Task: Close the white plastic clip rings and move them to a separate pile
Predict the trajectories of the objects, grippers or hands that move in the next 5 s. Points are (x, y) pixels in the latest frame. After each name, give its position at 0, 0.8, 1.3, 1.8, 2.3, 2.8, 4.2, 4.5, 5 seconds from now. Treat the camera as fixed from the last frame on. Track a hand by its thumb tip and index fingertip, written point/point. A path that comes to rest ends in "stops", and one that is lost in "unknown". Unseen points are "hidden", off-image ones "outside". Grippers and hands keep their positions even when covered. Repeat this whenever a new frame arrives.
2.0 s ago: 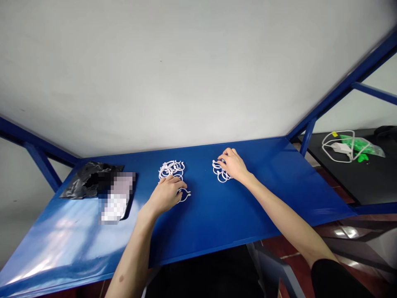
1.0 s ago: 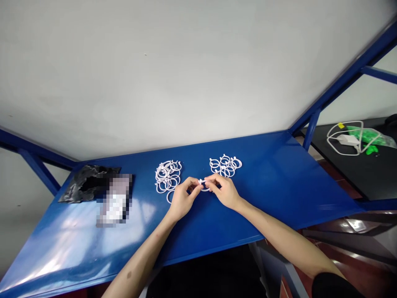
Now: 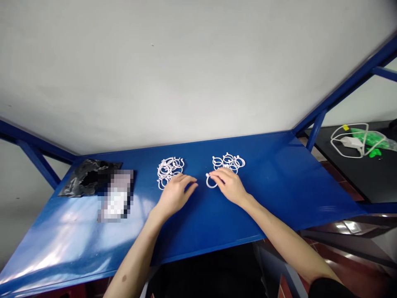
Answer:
white plastic clip ring: (179, 194) (188, 193) (194, 192) (205, 185) (205, 189) (226, 168) hidden hidden hidden
white plastic clip ring: hidden hidden hidden hidden hidden hidden (205, 186) (207, 178) (210, 178)
white plastic clip ring: hidden hidden hidden hidden hidden hidden (198, 183) (191, 182) (178, 181)
left hand: (193, 184)/(196, 183) (190, 187)/(194, 186) (192, 187)/(192, 186) (202, 181)/(202, 178) (203, 184)/(203, 181) (184, 178)/(179, 176) (197, 180)/(197, 176) (188, 175)/(191, 176) (200, 183)/(201, 173)
right hand: (213, 176)/(209, 176) (211, 179)/(206, 177) (200, 193)/(199, 187) (208, 183)/(203, 180) (208, 187)/(201, 187) (221, 164)/(220, 165) (205, 185)/(206, 188) (209, 179)/(210, 181) (211, 177)/(209, 172)

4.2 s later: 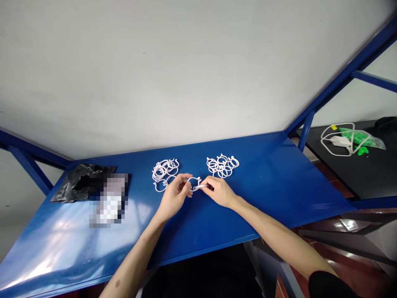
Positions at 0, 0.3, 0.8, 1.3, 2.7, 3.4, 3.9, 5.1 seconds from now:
white plastic clip ring: (200, 187) (202, 179) (205, 178) (208, 196) (203, 190) (205, 189) (233, 160) hidden
white plastic clip ring: (192, 184) (186, 183) (172, 182) (172, 182) (172, 182) (172, 182) hidden (202, 190)
left hand: (192, 181)/(192, 178) (183, 177)/(186, 178) (195, 184)/(196, 174) (203, 192)/(207, 191) (199, 185)/(200, 186) (198, 183)/(198, 181) (185, 185)/(184, 186) (199, 184)/(198, 184)
right hand: (200, 186)/(201, 189) (204, 180)/(205, 182) (206, 178)/(204, 173) (200, 190)/(201, 198) (204, 185)/(200, 185) (204, 183)/(199, 184) (229, 156)/(227, 153) (202, 185)/(201, 189)

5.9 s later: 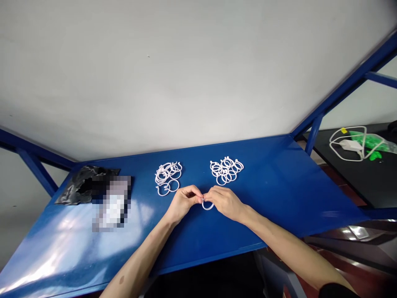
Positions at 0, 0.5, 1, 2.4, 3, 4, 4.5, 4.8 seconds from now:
white plastic clip ring: (208, 203) (223, 159) hidden hidden hidden hidden hidden hidden
white plastic clip ring: hidden hidden (187, 189) (197, 194) (197, 190) (240, 160) (238, 161) hidden
left hand: (206, 197)/(202, 198) (180, 177)/(177, 174) (178, 177)/(178, 179) (193, 183)/(195, 185) (196, 184)/(196, 181) (182, 180)/(181, 176) (180, 181)/(184, 177) (186, 181)/(187, 177)
right hand: (205, 199)/(202, 201) (222, 154)/(220, 155) (223, 156)/(219, 155) (199, 186)/(199, 189) (200, 188)/(196, 188) (238, 156)/(236, 157) (239, 156)/(238, 158) (232, 158)/(230, 157)

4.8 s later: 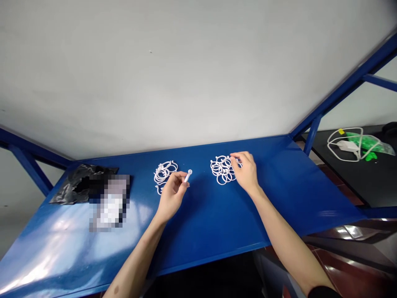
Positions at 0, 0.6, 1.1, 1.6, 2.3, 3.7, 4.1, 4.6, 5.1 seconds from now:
white plastic clip ring: (187, 176) (198, 185) (199, 190) (231, 162) hidden hidden hidden hidden hidden
left hand: (186, 180)/(187, 176) (195, 181)/(196, 184) (196, 186)/(196, 187) (183, 178)/(181, 171) (179, 179)/(179, 182) (203, 188)/(200, 181) (196, 181)/(198, 183) (200, 188)/(201, 189) (201, 186)/(201, 184)
right hand: (233, 157)/(230, 156) (202, 184)/(200, 183) (201, 189)/(197, 190) (227, 158)/(223, 157) (232, 154)/(230, 154) (203, 184)/(198, 185) (202, 184)/(197, 179) (201, 189)/(196, 190) (202, 186)/(198, 187)

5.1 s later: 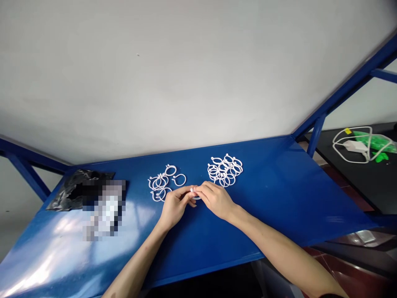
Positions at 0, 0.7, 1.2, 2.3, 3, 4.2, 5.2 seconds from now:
white plastic clip ring: (195, 194) (223, 169) hidden hidden hidden hidden hidden
white plastic clip ring: (180, 180) (184, 180) (198, 188) (196, 194) (228, 167) hidden hidden
left hand: (197, 192)/(198, 189) (186, 186)/(188, 187) (198, 200)/(201, 197) (193, 192)/(196, 190) (175, 180)/(176, 179) (194, 190)/(196, 190) (196, 195)/(196, 197)
right hand: (198, 192)/(194, 193) (219, 167)/(217, 162) (204, 186)/(198, 182) (198, 192)/(193, 193) (225, 164)/(222, 163) (199, 189)/(199, 191) (197, 197)/(199, 203)

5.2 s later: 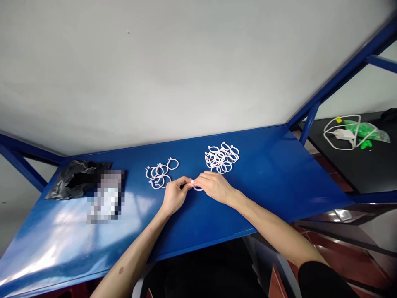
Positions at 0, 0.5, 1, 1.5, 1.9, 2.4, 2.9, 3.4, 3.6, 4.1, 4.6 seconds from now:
white plastic clip ring: (198, 185) (235, 153) (235, 154) hidden hidden hidden hidden hidden hidden hidden hidden
white plastic clip ring: (173, 164) (173, 164) (180, 169) (197, 179) (191, 185) (192, 186) (219, 161) hidden hidden hidden hidden
white plastic clip ring: hidden hidden hidden hidden hidden hidden hidden hidden (167, 164) (195, 179) (197, 181)
left hand: (194, 182)/(195, 184) (181, 170)/(177, 163) (180, 171)/(181, 171) (198, 184)/(200, 182) (194, 177)/(195, 177) (195, 180)/(192, 184) (172, 170)/(168, 165) (168, 170)/(169, 171) (170, 168)/(171, 167) (193, 177)/(194, 176) (193, 179)/(197, 178)
right hand: (196, 183)/(198, 189) (235, 150)/(233, 152) (234, 154)/(235, 157) (199, 174)/(198, 173) (199, 178)/(195, 176) (197, 182)/(192, 183) (218, 154)/(215, 152) (224, 153)/(221, 150) (217, 157)/(214, 154) (198, 177)/(194, 176) (197, 180)/(194, 181)

